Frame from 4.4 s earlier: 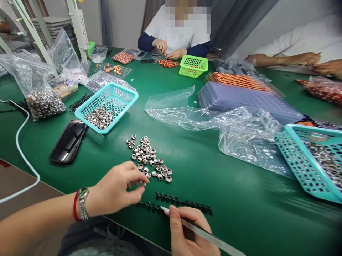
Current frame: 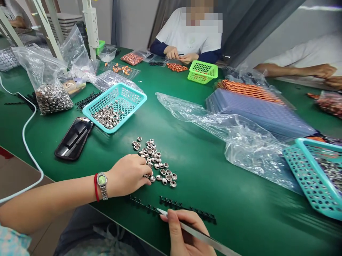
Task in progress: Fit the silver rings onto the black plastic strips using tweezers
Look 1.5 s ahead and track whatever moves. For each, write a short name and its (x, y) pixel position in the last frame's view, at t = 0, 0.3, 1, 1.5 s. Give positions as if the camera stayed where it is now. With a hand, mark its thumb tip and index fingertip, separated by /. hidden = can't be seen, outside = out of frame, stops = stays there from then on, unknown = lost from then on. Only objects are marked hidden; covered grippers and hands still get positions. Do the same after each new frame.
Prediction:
metal tweezers with white tips: hidden (200, 233) (197, 230) (206, 237)
silver ring: (148, 176) (154, 180) (148, 203) (153, 199)
left hand: (150, 181)/(148, 179) (151, 187)/(149, 189) (146, 208)/(151, 207) (152, 203)/(158, 202)

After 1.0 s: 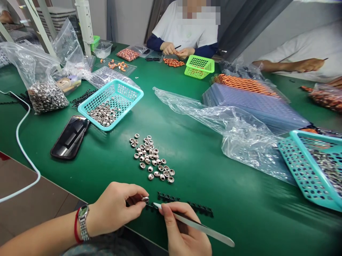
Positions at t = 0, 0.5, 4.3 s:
metal tweezers with white tips: (193, 224) (203, 231) hidden
left hand: (144, 204)/(149, 204) (149, 200)/(156, 198) (139, 155)/(142, 155)
right hand: (166, 202)/(163, 213) (174, 212)/(174, 217) unknown

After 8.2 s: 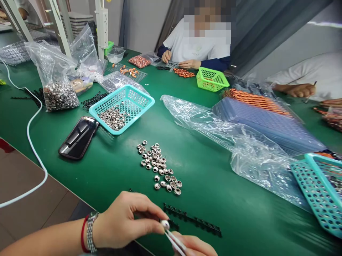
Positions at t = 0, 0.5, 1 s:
metal tweezers with white tips: hidden (203, 236) (197, 232)
left hand: (168, 225)/(168, 220) (137, 145)/(141, 144) (145, 182)/(148, 186)

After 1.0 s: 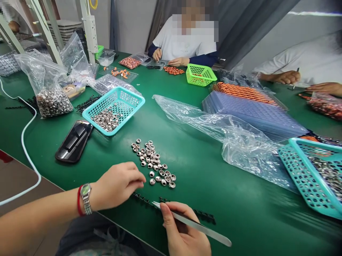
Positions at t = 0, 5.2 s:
left hand: (141, 179)/(144, 183) (114, 131)/(117, 123)

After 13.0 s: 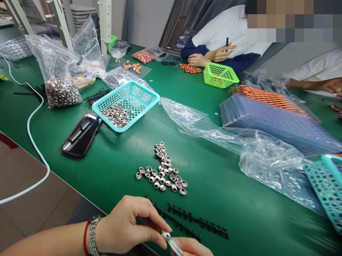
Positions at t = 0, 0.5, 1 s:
silver ring: (166, 235) (164, 228) hidden
left hand: (182, 252)/(174, 241) (178, 241)/(170, 230) (136, 170)/(138, 169)

